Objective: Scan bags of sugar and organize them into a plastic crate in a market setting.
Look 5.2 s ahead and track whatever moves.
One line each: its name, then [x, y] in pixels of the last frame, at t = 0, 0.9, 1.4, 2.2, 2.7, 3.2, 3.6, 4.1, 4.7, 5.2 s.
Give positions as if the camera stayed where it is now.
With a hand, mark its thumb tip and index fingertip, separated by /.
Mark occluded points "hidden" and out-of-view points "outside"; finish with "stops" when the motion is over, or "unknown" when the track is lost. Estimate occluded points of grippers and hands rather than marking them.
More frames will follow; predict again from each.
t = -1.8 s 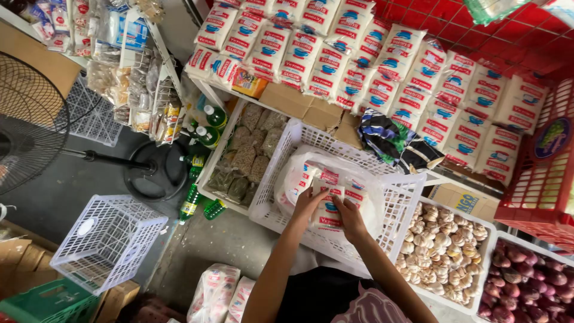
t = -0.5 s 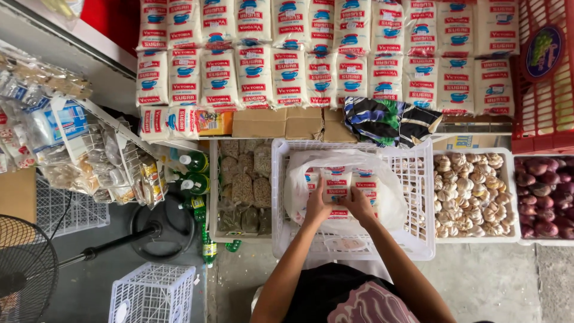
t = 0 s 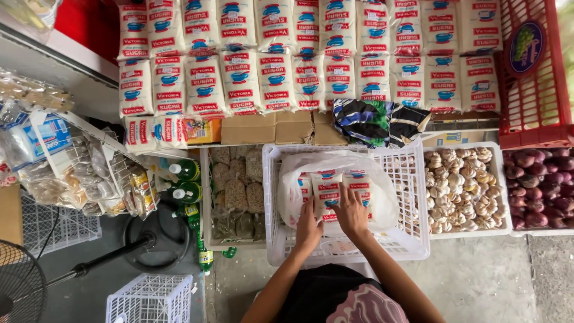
blue, green and black patterned cloth: [378, 123] [378, 123] [378, 123] [378, 113] [384, 117] [400, 149] [380, 137] [390, 58] [380, 61] [386, 67]
white Victoria sugar bag: [337, 25] [337, 25] [337, 25] [337, 25] [337, 25] [337, 25] [337, 25] [342, 11] [338, 16] [340, 44]
left hand: [322, 221]/[312, 195] [338, 215]/[335, 188] [338, 221]/[337, 188] [367, 146]/[358, 123] [370, 145]/[368, 126] [394, 116]/[380, 106] [348, 71]/[342, 72] [360, 9]/outside [357, 7]/outside [336, 13]/[321, 6]
right hand: [330, 206]/[341, 183] [347, 201]/[353, 180] [348, 205]/[356, 179] [389, 136]/[375, 112] [393, 136]/[381, 121] [409, 150]/[399, 133] [396, 127]/[390, 120] [418, 48]/[404, 45] [409, 47]/[391, 49] [418, 56]/[395, 56]

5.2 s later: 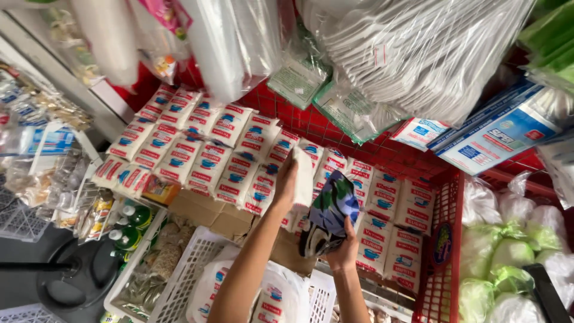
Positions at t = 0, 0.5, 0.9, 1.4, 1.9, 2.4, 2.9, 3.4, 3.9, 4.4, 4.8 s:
blue, green and black patterned cloth: [330, 214] [271, 292] outside outside outside outside outside outside outside outside outside
white Victoria sugar bag: [301, 179] [269, 250] [253, 302] outside outside outside outside outside outside outside outside
left hand: [295, 160]/[291, 150] [245, 250]/[256, 229] [221, 317]/[245, 290] outside outside outside outside outside outside outside outside
right hand: [349, 218]/[334, 209] outside/[250, 319] outside outside outside outside outside outside outside outside outside

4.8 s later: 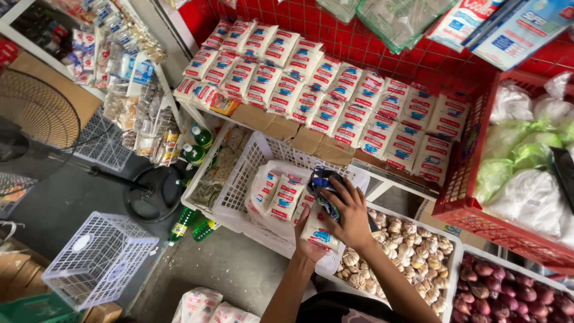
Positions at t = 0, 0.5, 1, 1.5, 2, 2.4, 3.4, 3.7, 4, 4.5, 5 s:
blue, green and black patterned cloth: [326, 188] [326, 161] [331, 144] stops
white Victoria sugar bag: [321, 224] [309, 203] [301, 194] [301, 197] [291, 190] [289, 193] [273, 189] [269, 188] [273, 188] [269, 191] [267, 190]
left hand: [306, 208]/[325, 196] [284, 201]/[305, 190] [281, 196]/[296, 184] [285, 195]/[297, 186] [269, 194]/[285, 184] [272, 194]/[283, 193] [270, 202]/[262, 204] [266, 199]/[260, 204] [271, 197]/[261, 207] [253, 192]/[256, 205] [249, 190]/[251, 202]
right hand: [322, 215]/[322, 189] [328, 161]/[330, 147] [313, 158]/[315, 137] [313, 176]/[307, 180] [308, 174]/[304, 179] [301, 177]/[300, 181] [281, 174]/[284, 176] [275, 171]/[280, 165] [281, 171]/[283, 168] [279, 174]/[286, 177] [272, 169]/[277, 172]

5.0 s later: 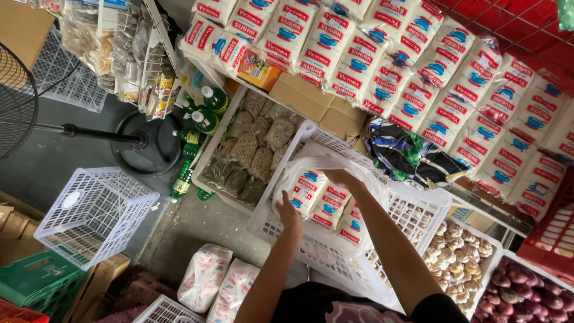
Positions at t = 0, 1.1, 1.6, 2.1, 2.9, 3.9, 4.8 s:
left hand: [283, 192]/[280, 198] [313, 170]/[308, 163] [299, 157]/[308, 159] [272, 161]/[280, 161] [305, 163]/[303, 158] [299, 169]/[299, 166] [295, 169]/[293, 166]
right hand: [314, 167]/[316, 165] [307, 176]/[308, 169] [307, 179]/[318, 149] [314, 177]/[318, 155] [313, 177]/[321, 154] [309, 176]/[316, 156] [310, 177]/[317, 155]

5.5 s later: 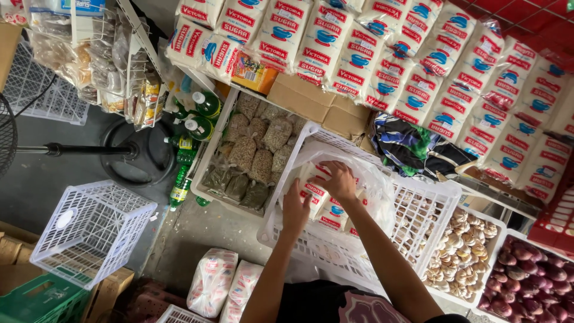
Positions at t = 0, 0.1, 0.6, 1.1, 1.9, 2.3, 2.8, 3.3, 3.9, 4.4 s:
white Victoria sugar bag: [313, 191] [315, 192] [311, 195] [302, 198] [305, 195] stops
left hand: [311, 194]/[297, 177] [312, 195]/[299, 178] [299, 183]/[296, 176] [297, 161]/[301, 166] [294, 161]/[300, 168] [291, 164]/[292, 174] [293, 165]/[294, 174] [289, 165]/[293, 176] [292, 169]/[295, 179] [287, 168]/[293, 181]

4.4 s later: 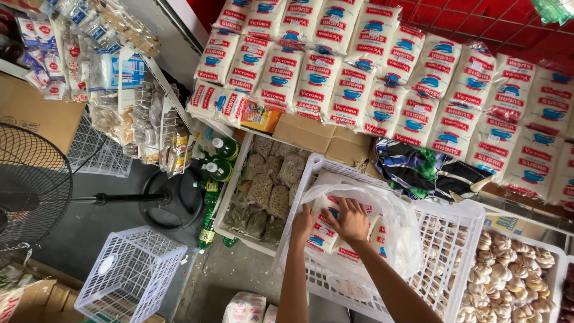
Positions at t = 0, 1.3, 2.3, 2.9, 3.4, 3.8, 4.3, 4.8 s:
white Victoria sugar bag: [324, 225] [324, 220] [327, 220] [323, 237] [328, 235] stops
large translucent white plastic bag: [359, 231] [359, 231] [359, 231] [359, 231] [359, 231] [359, 239] [381, 259] [410, 296]
left hand: [305, 202]/[313, 215] [334, 240]/[310, 214] [337, 236]/[309, 210] [340, 252]/[328, 216] [342, 253]/[329, 218] [371, 254]/[359, 232] [374, 252]/[362, 228] [363, 251]/[359, 237]
right hand: [325, 210]/[337, 200] [321, 210]/[332, 199] [351, 248]/[363, 211] [370, 266]/[380, 226] [366, 268]/[382, 229] [386, 230]/[389, 213] [415, 224]/[409, 214] [416, 200]/[407, 183]

